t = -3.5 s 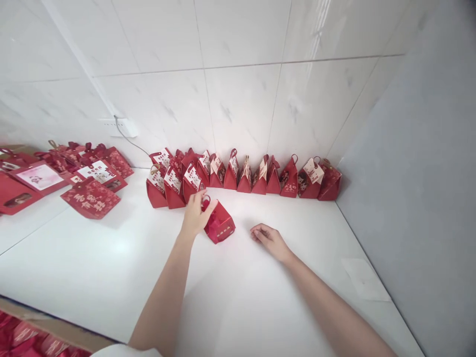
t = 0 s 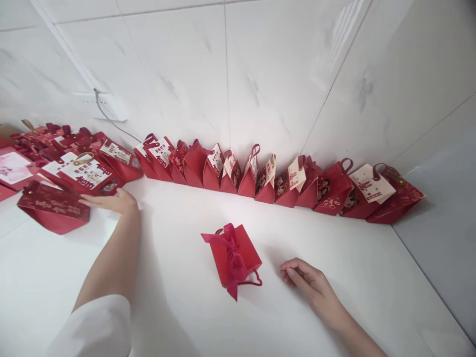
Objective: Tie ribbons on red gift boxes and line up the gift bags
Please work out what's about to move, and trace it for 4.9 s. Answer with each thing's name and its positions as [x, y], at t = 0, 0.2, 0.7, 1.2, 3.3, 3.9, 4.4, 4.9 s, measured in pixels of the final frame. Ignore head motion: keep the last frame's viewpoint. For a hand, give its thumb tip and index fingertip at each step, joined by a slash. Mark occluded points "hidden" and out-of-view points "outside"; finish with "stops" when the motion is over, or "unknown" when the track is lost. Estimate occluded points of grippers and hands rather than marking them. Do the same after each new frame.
red gift box with pink ribbon bow: [234, 257] [234, 257] [234, 257] [234, 257] [239, 263] [238, 262] [243, 263] [257, 263]
red gift bag with white tag and gold loop: [89, 177] [93, 176] [85, 162] stops
dark red gift bag with gold floral print: [54, 207] [54, 207] [48, 203] hidden [120, 181] stops
left hand: [120, 190]/[87, 197] [118, 189]/[84, 198] [107, 194]/[59, 208] unknown
right hand: [290, 269]/[282, 273] [289, 268]/[282, 274] [289, 269]/[282, 274] [289, 269]/[281, 274] [326, 309]/[299, 298] [296, 197]/[295, 196] [317, 208]/[318, 199] [314, 209]/[310, 201]

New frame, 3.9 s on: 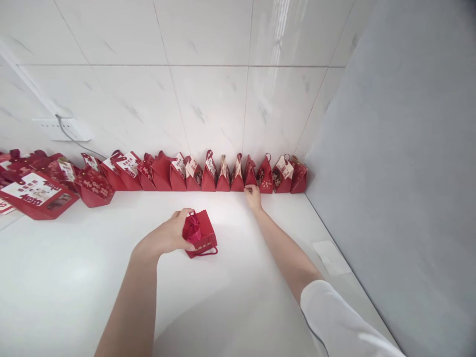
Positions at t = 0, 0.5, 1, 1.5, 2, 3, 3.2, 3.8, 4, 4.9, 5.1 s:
red gift box with pink ribbon bow: [200, 233] [203, 232] [213, 229] [223, 229] [229, 228] [225, 237] [226, 239] stops
left hand: [194, 246]/[197, 213] [193, 244]/[200, 206] [206, 244]/[202, 203] [216, 251]/[212, 222] [220, 224]/[218, 218] [226, 228]/[227, 229] [228, 230]/[228, 232] [227, 232]/[228, 233] [216, 235]/[222, 222] [216, 215]/[218, 216] [226, 224]/[224, 227]
right hand: [244, 187]/[244, 187] [258, 192]/[259, 186] [250, 190]/[250, 187] [235, 237]/[224, 201] [242, 219]/[237, 203] [240, 235]/[236, 234] [234, 223]/[240, 228] [235, 225]/[237, 225] [238, 221]/[233, 216] [227, 229]/[225, 230] [237, 213]/[235, 216]

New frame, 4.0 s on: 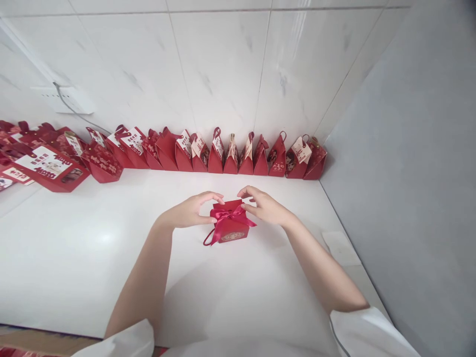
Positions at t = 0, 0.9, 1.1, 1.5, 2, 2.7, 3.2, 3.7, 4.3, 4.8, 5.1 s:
left hand: [219, 219]/[226, 205] [220, 198]/[222, 199] [230, 208]/[227, 210] [231, 217]/[228, 216] [231, 215]/[228, 217] [225, 210]/[224, 213] [231, 220]/[231, 219] [222, 214]/[223, 208] [219, 207]/[212, 211] [213, 226]/[219, 201] [216, 249]/[225, 213]
right hand: [243, 205]/[238, 199] [230, 213]/[228, 214] [242, 197]/[240, 200] [236, 207]/[240, 213] [234, 198]/[237, 207] [236, 215]/[241, 215] [238, 211]/[243, 211] [239, 206]/[238, 200] [239, 205]/[242, 209] [244, 199]/[245, 202] [250, 195]/[243, 201]

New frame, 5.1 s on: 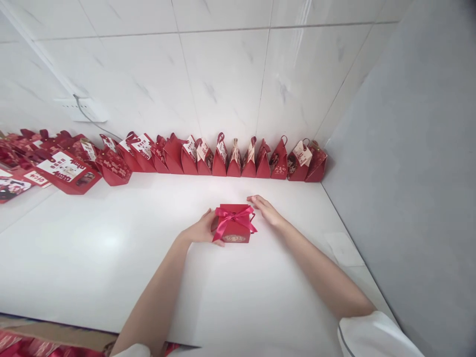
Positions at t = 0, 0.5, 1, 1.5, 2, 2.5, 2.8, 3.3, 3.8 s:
red gift box with pink ribbon bow: [235, 223] [237, 209] [242, 208] [243, 211] [238, 208] [229, 213] [231, 212] [233, 208] [239, 206]
left hand: [221, 247]/[230, 213] [227, 217]/[227, 206] [229, 221]/[230, 211] [228, 222]/[228, 209] [216, 213]/[222, 203] [221, 213]/[226, 203] [221, 215]/[229, 205] [221, 211]/[229, 204] [224, 213]/[224, 200]
right hand: [253, 195]/[246, 201] [248, 223]/[244, 199] [253, 214]/[251, 200] [253, 217]/[249, 202] [255, 213]/[246, 205] [250, 221]/[245, 200] [243, 224]/[250, 198] [244, 220]/[250, 198] [244, 219]/[256, 197]

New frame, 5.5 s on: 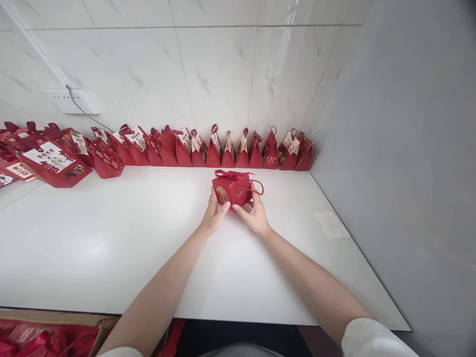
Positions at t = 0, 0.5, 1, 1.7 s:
red gift box with pink ribbon bow: [233, 190] [220, 190] [227, 194] [222, 221]
left hand: [228, 200]/[219, 182] [201, 186]/[223, 189] [210, 191]/[229, 195] [198, 197]/[200, 182]

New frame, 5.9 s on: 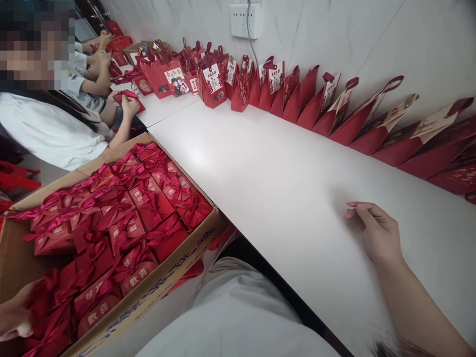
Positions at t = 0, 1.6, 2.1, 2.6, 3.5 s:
right hand: [358, 205]/[351, 207] [352, 203]/[344, 206] [353, 203]/[344, 207] [351, 198]/[338, 201] unknown

